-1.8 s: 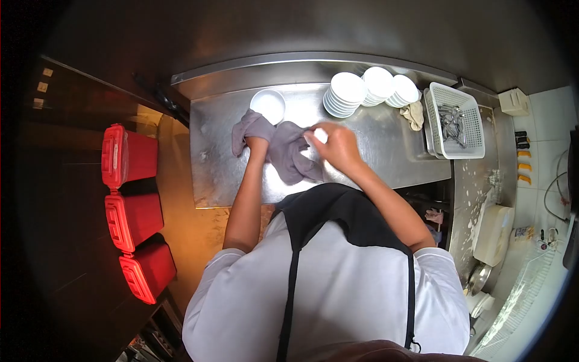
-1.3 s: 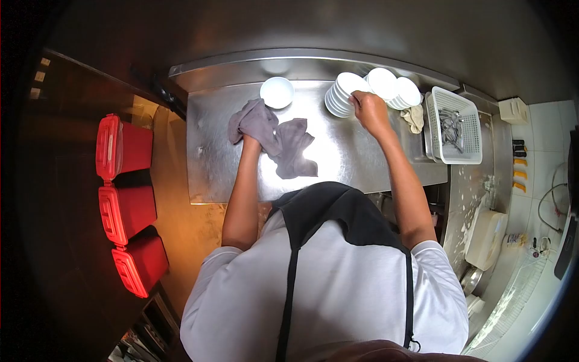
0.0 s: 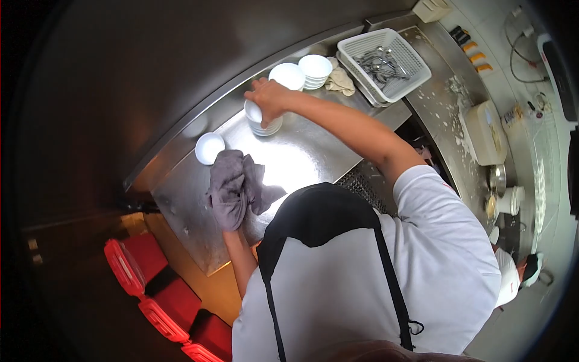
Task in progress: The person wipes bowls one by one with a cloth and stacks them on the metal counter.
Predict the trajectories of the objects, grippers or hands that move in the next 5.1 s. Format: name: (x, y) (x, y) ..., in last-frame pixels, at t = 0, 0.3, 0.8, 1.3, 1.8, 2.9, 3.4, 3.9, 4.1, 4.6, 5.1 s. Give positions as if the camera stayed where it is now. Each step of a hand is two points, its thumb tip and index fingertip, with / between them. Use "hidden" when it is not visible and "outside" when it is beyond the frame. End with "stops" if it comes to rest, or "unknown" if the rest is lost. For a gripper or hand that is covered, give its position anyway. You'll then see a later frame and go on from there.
gray-purple cloth: (235, 186) (238, 182) (225, 201) (181, 230) (254, 246) (208, 243) (223, 207) (240, 194) (241, 191) (234, 202) (207, 224)
small white bowl: (259, 110) (260, 109) (208, 175) (125, 286) (213, 258) (173, 234) (207, 219) (204, 152) stops
small white bowl: hidden hidden (262, 107) (262, 107) (262, 107) (262, 107) (262, 107) (262, 107) (261, 107) (248, 115) (170, 218)
left hand: (246, 181)/(235, 165) (247, 174)/(239, 160) (206, 165)/(207, 145) (159, 256)/(144, 234) (252, 215)/(223, 217) (174, 237)/(171, 211) (227, 201)/(223, 190) (207, 166)/(202, 167) (201, 156)/(198, 158) (221, 164)/(213, 160) (198, 245)/(168, 244)
right hand: (267, 122)/(251, 98) (267, 126)/(251, 98) (238, 192)/(192, 155) (280, 188)/(272, 183) (248, 250)/(231, 251) (212, 232)/(190, 215) (203, 204)/(192, 193) (257, 175)/(251, 163) (270, 126)/(264, 117) (255, 132)/(255, 129) (259, 219)/(244, 206)

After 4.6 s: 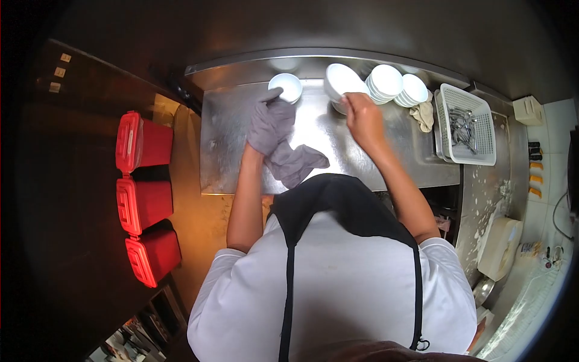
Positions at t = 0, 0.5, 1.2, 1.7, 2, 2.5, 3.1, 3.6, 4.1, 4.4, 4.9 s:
gray-purple cloth: (281, 145) (248, 145) (214, 176) (240, 180) (234, 157) (272, 144) (288, 145) (284, 127) (249, 141) (227, 144) (254, 157)
small white bowl: (345, 84) (228, 112) (198, 136) (196, 138) (225, 114) (260, 91) (284, 83) stops
small white bowl: hidden (351, 91) (351, 91) (351, 91) (351, 91) (351, 91) (352, 90) (343, 81) (213, 94) (191, 110) (249, 112)
left hand: (295, 106)/(289, 98) (237, 152)/(206, 134) (205, 169)/(200, 151) (203, 160)/(200, 142) (245, 142)/(241, 124) (258, 103)/(252, 98) (271, 87)/(270, 90) (300, 109)/(295, 90) (207, 121)/(205, 105) (182, 125)/(176, 108) (255, 132)/(222, 114)
right hand: (345, 100)/(346, 98) (290, 175)/(284, 155) (207, 168)/(194, 152) (282, 150)/(280, 97) (227, 172)/(219, 143) (288, 157)/(286, 149) (349, 101)/(351, 98) (357, 87)/(349, 85) (296, 177)/(294, 159) (287, 158)/(282, 124) (236, 122)/(229, 129)

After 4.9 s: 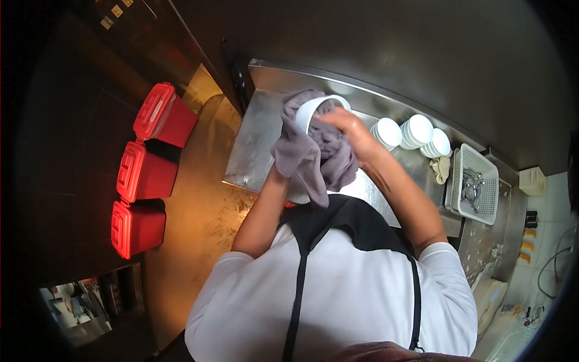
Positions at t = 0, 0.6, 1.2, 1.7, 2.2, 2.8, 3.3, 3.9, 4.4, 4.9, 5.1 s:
gray-purple cloth: (312, 154) (325, 146) (350, 146) (336, 153) (356, 155) (327, 146) (334, 154) (296, 126) (307, 132) (331, 161) (314, 154)
small white bowl: (318, 115) (340, 110) (345, 131) (349, 126) (341, 111) (334, 100) (342, 105) stops
small white bowl: (388, 132) (388, 132) (388, 132) (388, 132) (388, 132) (388, 132) (392, 130) (391, 127) (401, 125) (348, 125) (315, 107)
left hand: (312, 135)/(289, 109) (348, 136)/(329, 98) (348, 149)/(341, 121) (347, 150)/(345, 124) (351, 154)/(347, 135) (317, 106)/(316, 105) (324, 100)/(320, 101) (272, 112)/(288, 102) (314, 122)/(312, 106) (333, 121)/(347, 111) (281, 104)/(305, 92)
right hand: (321, 114)/(307, 120) (336, 117)/(329, 109) (341, 170)/(345, 145) (349, 175)/(345, 157) (345, 174)/(347, 147) (339, 162)/(337, 168) (387, 144)/(389, 138) (398, 134)/(395, 134) (414, 134)/(409, 129) (350, 152)/(361, 129) (329, 175)/(338, 146)

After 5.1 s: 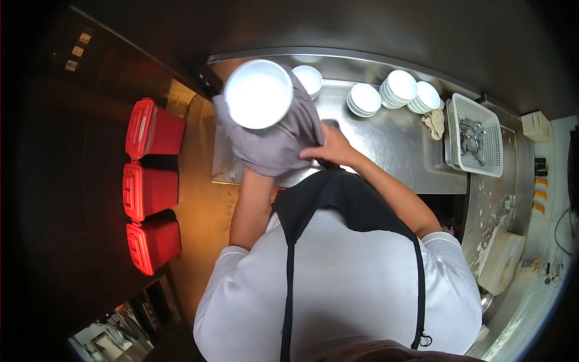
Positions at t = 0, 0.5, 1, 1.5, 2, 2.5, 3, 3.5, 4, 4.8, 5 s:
gray-purple cloth: (279, 140) (260, 112) (274, 127) (278, 119) (294, 132) (292, 126) (292, 124) (292, 141) (292, 147) (305, 143) (302, 144)
small white bowl: (259, 94) (232, 92) (272, 90) (284, 91) (283, 93) (305, 80) stops
small white bowl: (365, 98) (365, 98) (365, 98) (365, 98) (365, 98) (365, 98) (363, 98) (361, 101) (363, 103) (331, 121) (328, 120)
left hand: (221, 103)/(249, 81) (251, 105)/(231, 86) (273, 108)/(275, 91) (291, 116)/(288, 98) (281, 101)/(279, 97) (289, 79)/(286, 73) (291, 79)/(288, 77) (301, 139)/(293, 117) (302, 147)/(294, 120) (328, 112)/(338, 104) (320, 107)/(334, 103)
right hand: (304, 156)/(309, 124) (278, 134)/(269, 94) (283, 86)/(271, 93) (288, 144)/(289, 113) (308, 119)/(300, 123) (363, 113)/(362, 111) (360, 117)/(362, 117) (362, 115)/(365, 99) (359, 117)/(366, 90) (332, 140)/(329, 126) (336, 148)/(331, 139)

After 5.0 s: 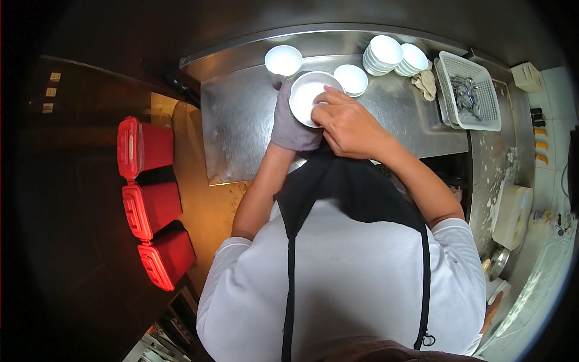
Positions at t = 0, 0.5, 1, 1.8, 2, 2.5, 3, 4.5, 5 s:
gray-purple cloth: (292, 129) (290, 131) (291, 129) (341, 118) (321, 107) (333, 124) (244, 116) (283, 122) (284, 124)
small white bowl: (316, 99) (314, 101) (315, 99) (445, 106) (517, 131) (356, 89) (202, 78) (251, 87) (266, 107)
left hand: (304, 87)/(318, 79) (326, 108)/(319, 85) (328, 108)/(319, 84) (365, 130)/(357, 100) (365, 121)/(356, 90) (373, 103)/(351, 65) (172, 93)/(172, 72) (272, 98)/(245, 76) (264, 104)/(257, 93)
right hand: (329, 126)/(322, 118) (325, 125)/(318, 118) (337, 122)/(325, 116) (453, 125)/(450, 124) (513, 145)/(512, 141) (359, 129)/(374, 84) (346, 127)/(338, 104) (309, 112)/(304, 88) (288, 75)/(268, 86)

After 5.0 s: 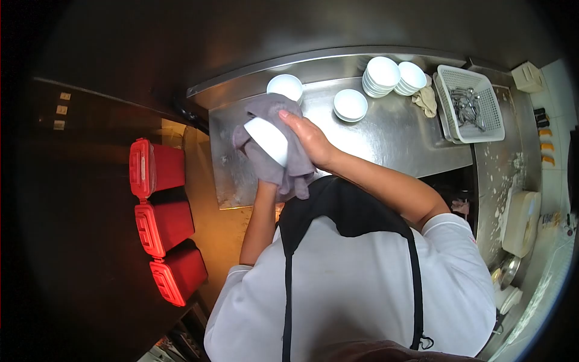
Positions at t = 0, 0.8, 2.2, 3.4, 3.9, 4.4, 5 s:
gray-purple cloth: (285, 156) (291, 126) (257, 158) (220, 159) (255, 150) (268, 151) (275, 154)
small white bowl: (268, 140) (281, 86) stops
small white bowl: (350, 104) (350, 104) (358, 108) (205, 131) (245, 112) (272, 102) (297, 155)
left hand: (267, 135)/(260, 124) (270, 95)/(266, 91) (264, 158)/(248, 131) (195, 138)/(186, 120) (259, 142)/(252, 124) (265, 124)/(265, 106) (294, 151)/(289, 137)
right hand: (284, 113)/(267, 123) (346, 128)/(349, 114) (371, 113)/(365, 111) (245, 169)/(231, 141) (259, 91)/(245, 98) (265, 117)/(259, 114) (279, 125)/(268, 120)

